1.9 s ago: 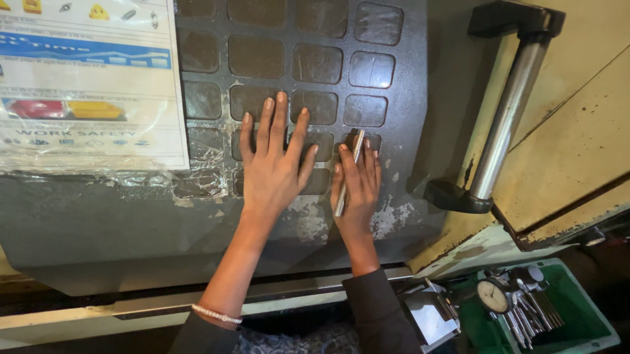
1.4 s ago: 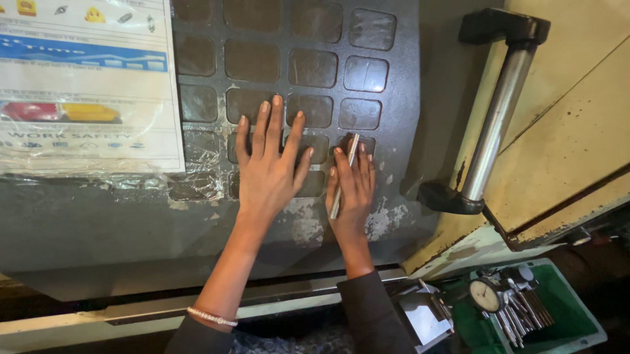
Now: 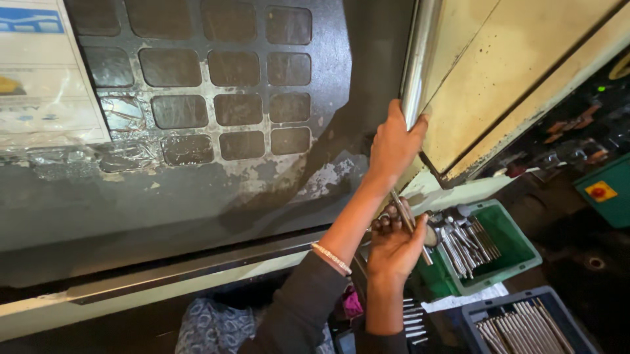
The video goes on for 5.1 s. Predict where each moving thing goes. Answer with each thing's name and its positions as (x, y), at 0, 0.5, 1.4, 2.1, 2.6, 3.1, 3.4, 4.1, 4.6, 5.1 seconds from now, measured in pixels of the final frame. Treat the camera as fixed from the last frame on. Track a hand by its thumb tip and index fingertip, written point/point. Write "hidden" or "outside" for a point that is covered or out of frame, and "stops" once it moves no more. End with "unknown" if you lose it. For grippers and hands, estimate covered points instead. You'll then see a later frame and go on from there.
gray sliding machine door with grid window and handle: (238, 108) (189, 116) outside outside outside outside outside outside outside outside
shiny steel rod: (411, 227) (399, 226) (278, 222) (207, 184) (171, 127) (172, 137) (161, 132) (153, 119) (149, 119) (144, 117)
machined steel rod: hidden hidden hidden (87, 124) (142, 118) (169, 115) (161, 117) (165, 124) (170, 115) (167, 115)
left hand: (425, 114)/(405, 109) (388, 121)/(370, 116) (63, 162)/(35, 126) (11, 158)/outside (15, 161)/outside (12, 162)/outside (16, 161)/outside (18, 161)/outside (11, 161)/outside outside
right hand: (428, 218)/(403, 201) (410, 214)/(394, 205) (289, 204)/(265, 211) (217, 152)/(200, 166) (159, 113)/(153, 123) (201, 97)/(186, 104) (174, 100)/(162, 109) (165, 117)/(172, 119) (161, 117)/(167, 114) (159, 117)/(163, 115)

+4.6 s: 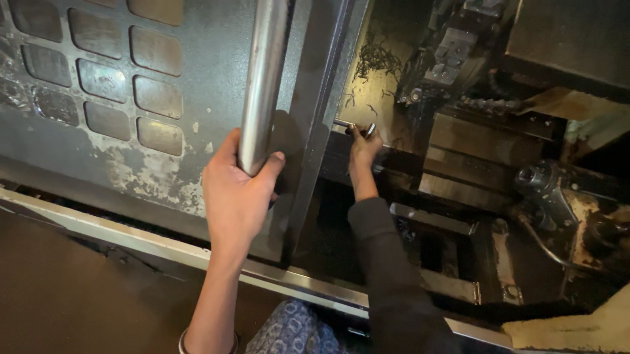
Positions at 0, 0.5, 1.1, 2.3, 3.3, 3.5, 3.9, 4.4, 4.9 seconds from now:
gray sliding machine door with grid window and handle: (102, 81) (98, 76) (102, 81) (187, 119) (479, 167) (532, 167) stops
machined steel rod: (370, 131) (369, 130) (366, 135) outside outside outside outside outside outside
left hand: (279, 152)/(265, 142) (274, 148)/(258, 140) (274, 150)/(257, 138) (407, 181)/(395, 171) outside outside outside outside outside
right hand: (352, 126)/(359, 125) (351, 125)/(355, 125) (352, 127)/(358, 128) (436, 275)/(439, 271) outside outside outside outside outside

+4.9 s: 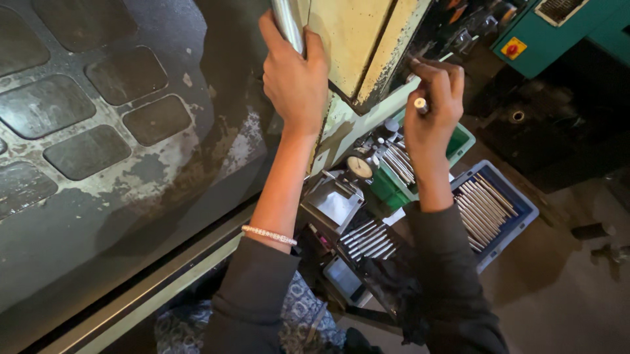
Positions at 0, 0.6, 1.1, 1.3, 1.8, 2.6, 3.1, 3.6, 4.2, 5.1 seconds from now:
machined steel rod: (421, 107) (419, 105) (352, 153) (338, 175) (341, 188) (346, 184) (345, 179) (346, 177) (356, 181) (305, 213)
left hand: (308, 30)/(277, 10) (308, 31)/(270, 10) (315, 48)/(287, 40) (325, 54)/(295, 44) (330, 59)/(297, 41) (326, 61)/(294, 44) (327, 63)/(294, 47) (328, 64)/(296, 48) (327, 66)/(295, 48) (280, 187)/(288, 184)
right hand: (424, 91)/(415, 66) (409, 90)/(418, 72) (343, 160)/(342, 150) (333, 174)/(334, 164) (335, 191)/(338, 182) (337, 195)/(337, 187) (339, 191)/(341, 179) (340, 189)/(342, 178) (354, 188)/(358, 178) (314, 214)/(313, 194)

